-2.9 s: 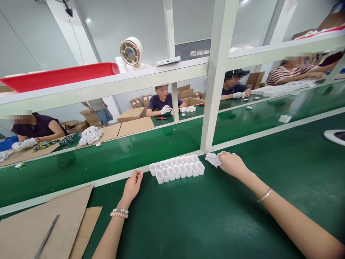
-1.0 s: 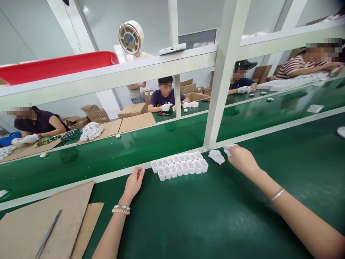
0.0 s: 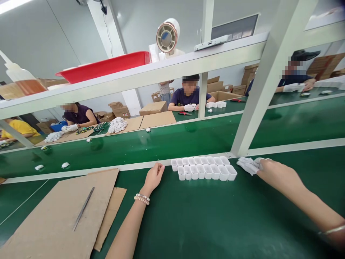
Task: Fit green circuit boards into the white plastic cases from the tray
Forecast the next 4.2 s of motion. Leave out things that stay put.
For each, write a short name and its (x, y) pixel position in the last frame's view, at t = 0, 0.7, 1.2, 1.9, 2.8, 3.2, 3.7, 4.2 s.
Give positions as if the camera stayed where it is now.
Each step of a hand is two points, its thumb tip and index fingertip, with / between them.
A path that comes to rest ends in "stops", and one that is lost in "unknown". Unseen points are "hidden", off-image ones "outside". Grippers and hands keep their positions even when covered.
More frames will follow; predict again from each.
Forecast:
left hand: (164, 166)/(163, 169) (164, 166)/(163, 169) (164, 166)/(163, 169) (163, 166)/(163, 169) (164, 166)/(163, 169) (164, 166)/(163, 169) (170, 172)/(169, 164) (171, 174)/(172, 169)

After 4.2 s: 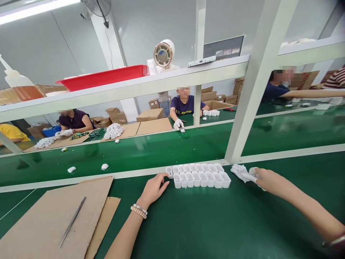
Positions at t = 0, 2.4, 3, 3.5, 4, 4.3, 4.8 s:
white plastic case: (169, 172) (166, 177) (166, 177) (157, 170) (154, 166) stops
green circuit board with white insert: (105, 167) (105, 167) (105, 167) (129, 149) (147, 132) (149, 134) (148, 136)
left hand: (167, 182)/(168, 176) (168, 183)/(164, 171) (167, 184)/(164, 174) (159, 175)/(156, 167) (153, 172)/(156, 157) stops

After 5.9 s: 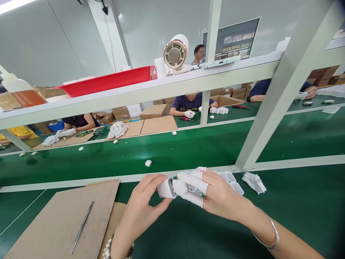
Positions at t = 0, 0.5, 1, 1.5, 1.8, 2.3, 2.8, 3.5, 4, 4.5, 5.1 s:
white plastic case: (167, 189) (168, 191) (168, 191) (170, 194) (174, 196) (187, 201) (187, 198) (127, 235) outside (192, 231) (197, 232)
green circuit board with white insert: (180, 187) (182, 189) (180, 189) (182, 191) (185, 194) (192, 200) (187, 198) (125, 237) hidden (196, 228) (205, 230)
green circuit board with white insert: (148, 163) (148, 163) (148, 163) (148, 163) (148, 163) (148, 163) (148, 163) (195, 157) (194, 175) (200, 177) (200, 177)
left hand: (168, 194)/(170, 180) (169, 196)/(171, 181) (171, 198)/(172, 183) (172, 200)/(174, 184) (175, 202)/(176, 184) (185, 210)/(184, 187) (179, 202)/(178, 183) (147, 208)/(143, 185) (144, 251)/(166, 210) (173, 204)/(186, 214) (184, 203)/(186, 228)
right hand: (185, 194)/(177, 179) (191, 192)/(181, 185) (189, 192)/(178, 180) (192, 207)/(177, 176) (190, 198)/(175, 171) (191, 205)/(172, 177) (186, 197)/(173, 169) (190, 161)/(191, 156) (196, 178)/(196, 177) (202, 227)/(188, 210) (199, 225)/(189, 220)

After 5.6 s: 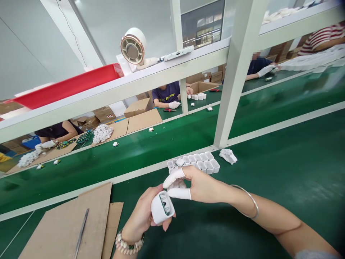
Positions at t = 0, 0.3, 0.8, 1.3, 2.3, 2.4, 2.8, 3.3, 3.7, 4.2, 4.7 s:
white plastic case: (162, 207) (166, 208) (155, 168) (161, 156) (167, 154) stops
white plastic case: (173, 176) (173, 176) (173, 176) (173, 176) (157, 168) (159, 171) (150, 176) (158, 190) (161, 191) stops
green circuit board with white insert: (166, 204) (171, 205) (154, 166) (161, 155) (166, 152) stops
green circuit board with white insert: (180, 162) (180, 162) (180, 162) (181, 163) (172, 183) (167, 201) (170, 198) (166, 193) (163, 193) stops
left hand: (163, 185)/(168, 202) (166, 185)/(172, 206) (155, 166)/(155, 162) (164, 155)/(159, 151) (154, 168)/(149, 159) (155, 168)/(154, 162) (154, 174)/(155, 164) (162, 179)/(156, 178) (161, 180)/(161, 180) (156, 180)/(160, 180) (155, 181)/(159, 180)
right hand: (170, 198)/(163, 191) (172, 196)/(163, 191) (194, 157)/(182, 153) (179, 165)/(179, 160) (183, 194)/(167, 172) (186, 209)/(164, 182) (188, 208)/(169, 181) (176, 202)/(169, 183) (175, 201)/(164, 182) (175, 198)/(165, 180) (177, 199)/(167, 181)

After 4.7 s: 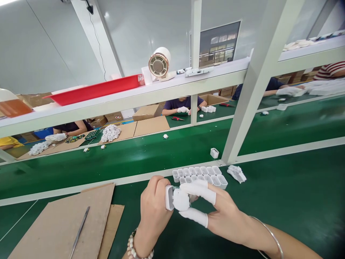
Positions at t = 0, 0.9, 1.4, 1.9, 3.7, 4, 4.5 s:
white plastic case: (169, 198) (171, 198) (173, 199) (179, 211) (159, 162) (164, 163) (164, 163)
green circuit board with white insert: (181, 199) (178, 199) (180, 200) (185, 214) (159, 161) (164, 162) (164, 162)
left hand: (164, 188)/(169, 187) (168, 189)/(172, 189) (170, 195)/(175, 191) (181, 209)/(185, 204) (162, 163)/(156, 157) (158, 173)/(153, 168) (153, 180)/(152, 176)
right hand: (187, 210)/(181, 190) (185, 212)/(179, 188) (185, 213)/(176, 186) (190, 232)/(174, 214) (253, 175)/(252, 173) (245, 179)/(245, 177) (243, 183)/(243, 179)

